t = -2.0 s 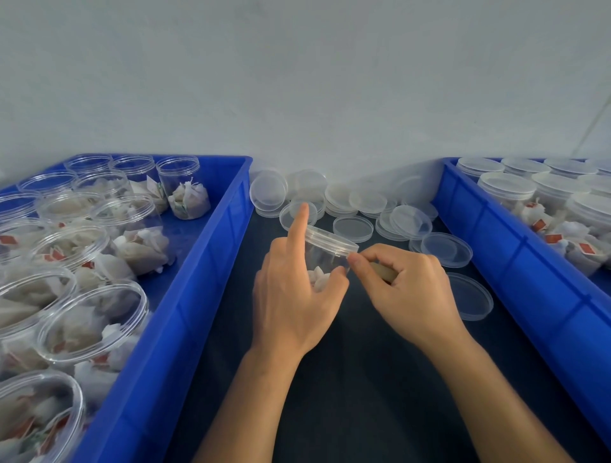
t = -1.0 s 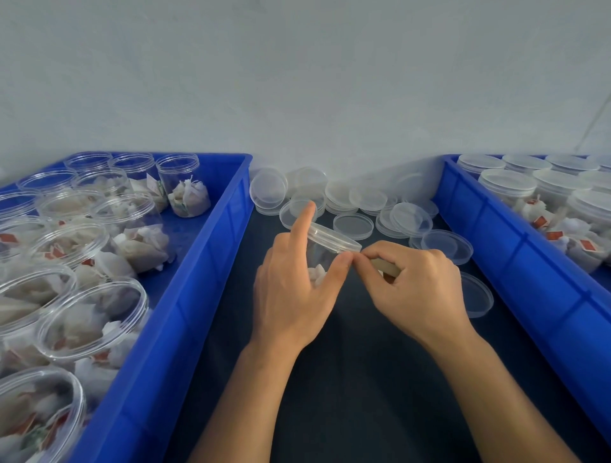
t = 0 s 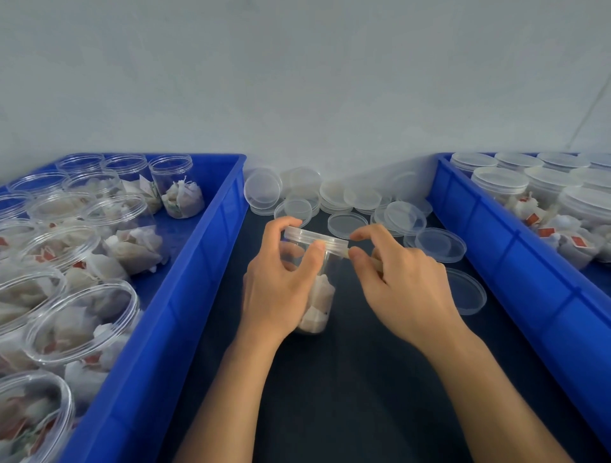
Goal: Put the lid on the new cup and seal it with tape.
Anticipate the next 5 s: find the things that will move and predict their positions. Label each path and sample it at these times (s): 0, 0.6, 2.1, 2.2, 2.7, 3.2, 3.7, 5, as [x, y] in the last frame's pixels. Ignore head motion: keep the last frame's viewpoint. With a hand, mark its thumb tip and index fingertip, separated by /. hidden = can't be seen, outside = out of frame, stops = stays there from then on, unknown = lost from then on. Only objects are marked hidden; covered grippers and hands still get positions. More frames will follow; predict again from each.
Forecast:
lidded clear cup of tea bags: [311, 280] [314, 282] [314, 294] [315, 293] [308, 279] [310, 284] [313, 290] [313, 290]
roll of clear tape: [376, 264] [372, 266] [373, 272] [374, 272] [366, 268] [352, 262] [371, 270] [373, 269]
left hand: [319, 245]/[305, 225] [319, 241]/[304, 218] [306, 237]/[316, 246] [307, 238]/[318, 246] [334, 242]/[304, 237] [317, 234]/[305, 236] [312, 238]/[311, 242] [322, 240]/[312, 241]
right hand: [354, 250]/[354, 238] [350, 250]/[342, 235] [354, 260]/[335, 241] [354, 259]/[335, 239] [349, 256]/[329, 235] [359, 257]/[337, 236] [353, 257]/[330, 236] [352, 256]/[338, 235]

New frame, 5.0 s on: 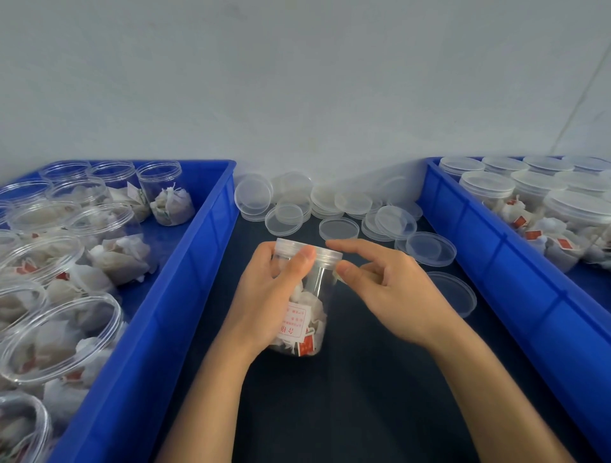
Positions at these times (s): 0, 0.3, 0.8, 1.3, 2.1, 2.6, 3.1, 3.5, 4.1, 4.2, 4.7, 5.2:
lidded clear cup of tea bags: [303, 298] [305, 297] [299, 291] [306, 297] [307, 289] [308, 293] [312, 300] [314, 288] [307, 293] [308, 295] [313, 303] [309, 294]
roll of clear tape: [363, 276] [365, 275] [343, 260] [364, 272] [357, 268] [360, 269] [364, 270] [366, 271] [357, 270] [359, 271] [366, 278] hidden
left hand: [310, 247]/[301, 248] [314, 254]/[296, 248] [321, 252]/[292, 239] [316, 251]/[303, 246] [326, 255]/[296, 242] [318, 253]/[298, 244] [313, 255]/[305, 252] [312, 248]/[303, 236] [308, 247]/[301, 242] [308, 246]/[304, 245] [306, 250]/[312, 248] [323, 251]/[299, 243]
right hand: [342, 263]/[328, 242] [342, 267]/[327, 247] [351, 260]/[327, 237] [349, 262]/[331, 243] [337, 261]/[324, 236] [349, 260]/[335, 238] [343, 263]/[332, 248] [342, 258]/[336, 269] [344, 263]/[329, 252] [345, 263]/[334, 247] [342, 269]/[329, 271] [346, 262]/[332, 271]

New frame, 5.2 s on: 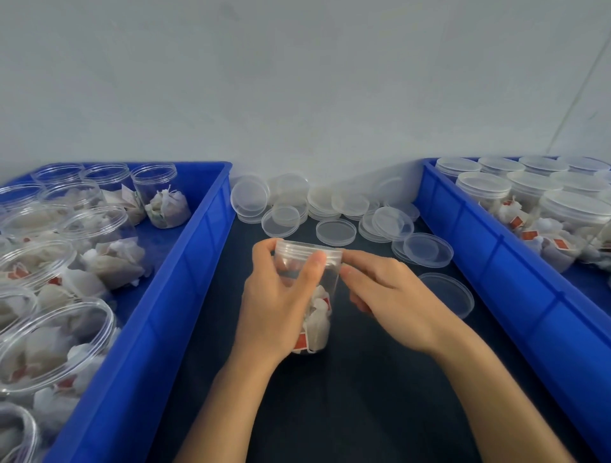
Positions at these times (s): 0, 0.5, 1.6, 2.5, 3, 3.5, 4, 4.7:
lidded clear cup of tea bags: [305, 297] [305, 301] [304, 292] [307, 306] [311, 294] [304, 306] [304, 314] [307, 301]
roll of clear tape: hidden hidden [352, 267] [363, 294] [364, 277] hidden hidden hidden
left hand: [319, 254]/[296, 245] [307, 253]/[297, 250] [311, 251]/[296, 242] [304, 253]/[307, 254] [333, 268]/[311, 243] [309, 258]/[306, 262] [306, 258]/[315, 274] [331, 268]/[292, 222]
right hand: [343, 264]/[329, 274] [348, 264]/[336, 245] [339, 266]/[316, 251] [343, 270]/[330, 255] [334, 270]/[319, 259] [344, 270]/[332, 269] [337, 271]/[344, 277] [347, 270]/[340, 270]

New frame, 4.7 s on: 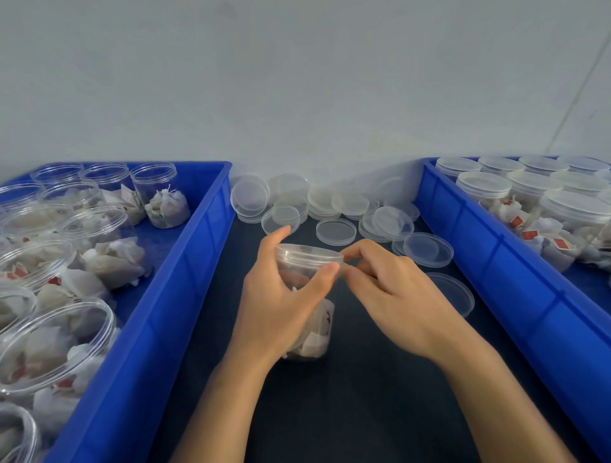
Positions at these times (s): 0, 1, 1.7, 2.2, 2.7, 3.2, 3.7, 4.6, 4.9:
lidded clear cup of tea bags: [307, 301] [299, 288] [297, 282] [294, 283] [289, 275] [298, 266] [274, 264] [281, 267] [282, 265]
roll of clear tape: hidden [365, 279] [359, 284] [357, 278] [356, 274] [363, 265] [387, 246] [339, 277] [336, 290]
left hand: [332, 268]/[292, 222] [330, 263]/[281, 223] [331, 266]/[280, 221] [329, 262]/[278, 220] [326, 261]/[273, 232] [335, 263]/[277, 232] [304, 254]/[253, 231] [305, 269]/[269, 241] [308, 271]/[267, 247]
right hand: [348, 270]/[340, 270] [339, 273]/[340, 269] [335, 269]/[372, 304] [334, 267]/[365, 293] [335, 265]/[362, 290] [346, 257]/[368, 284] [388, 240]/[404, 267] [344, 265]/[362, 291] [331, 291]/[360, 307]

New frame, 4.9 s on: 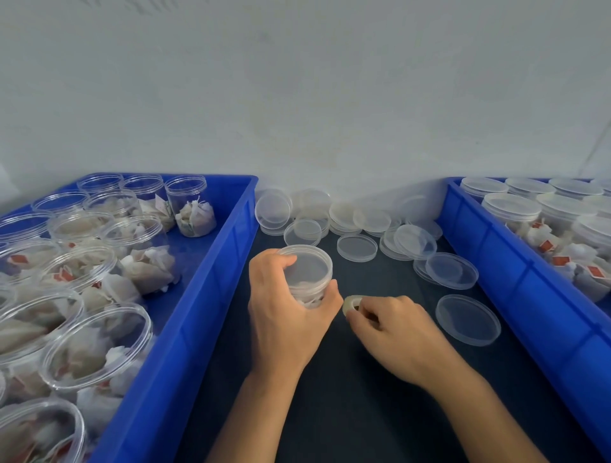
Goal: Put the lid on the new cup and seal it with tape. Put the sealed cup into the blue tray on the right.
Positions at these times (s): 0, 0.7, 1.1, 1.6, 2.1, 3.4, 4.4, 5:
lidded clear cup of tea bags: [306, 281] [307, 279] [307, 280] [304, 284] [357, 255] [572, 248] [529, 242] [529, 242]
roll of clear tape: [361, 309] [367, 306] [367, 305] [373, 311] [380, 317] stops
left hand: [332, 288]/[293, 262] [333, 282]/[297, 259] [334, 282]/[297, 260] [339, 295]/[274, 251] [370, 267]/[325, 233] [547, 256]/[510, 215] [287, 287]/[299, 281] unknown
right hand: [354, 309]/[382, 327] [352, 298]/[386, 328] [351, 299]/[382, 329] [341, 275]/[341, 255] [342, 262]/[341, 207] [550, 235]/[559, 234] [309, 299]/[310, 293] [149, 235]/[129, 211]

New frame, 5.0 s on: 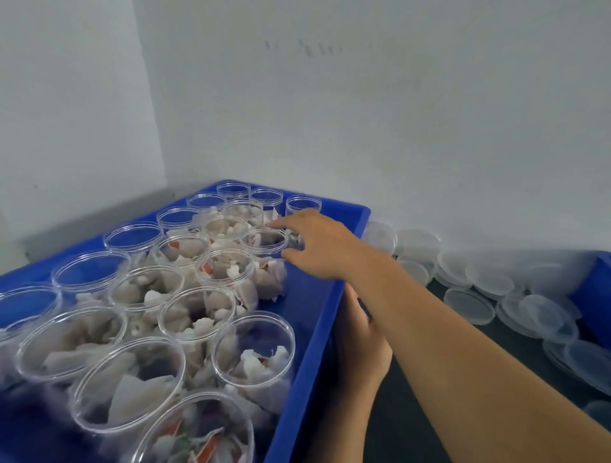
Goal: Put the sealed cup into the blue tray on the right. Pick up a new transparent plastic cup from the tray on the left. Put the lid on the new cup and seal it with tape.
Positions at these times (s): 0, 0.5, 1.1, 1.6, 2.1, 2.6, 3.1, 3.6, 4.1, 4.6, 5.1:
clear plastic cup of tea bags: [266, 264] [298, 232] [422, 291] [411, 305] [407, 306] [420, 309] [437, 325] [448, 334] [452, 339] [448, 331] [449, 332]
translucent round plastic lid: [411, 274] [411, 274] [411, 274] [411, 274] [406, 276] [475, 300] [468, 309] [470, 317] [472, 322] [465, 312] [460, 307]
right hand: [283, 249]/[269, 224] [330, 225]/[319, 228] [449, 286]/[446, 291] [450, 278]/[435, 264] [401, 296]/[411, 257] [473, 325]/[458, 248] [459, 335]/[444, 255] [469, 343]/[439, 282] [474, 355]/[436, 292] [465, 300]/[438, 275] [443, 307]/[444, 299]

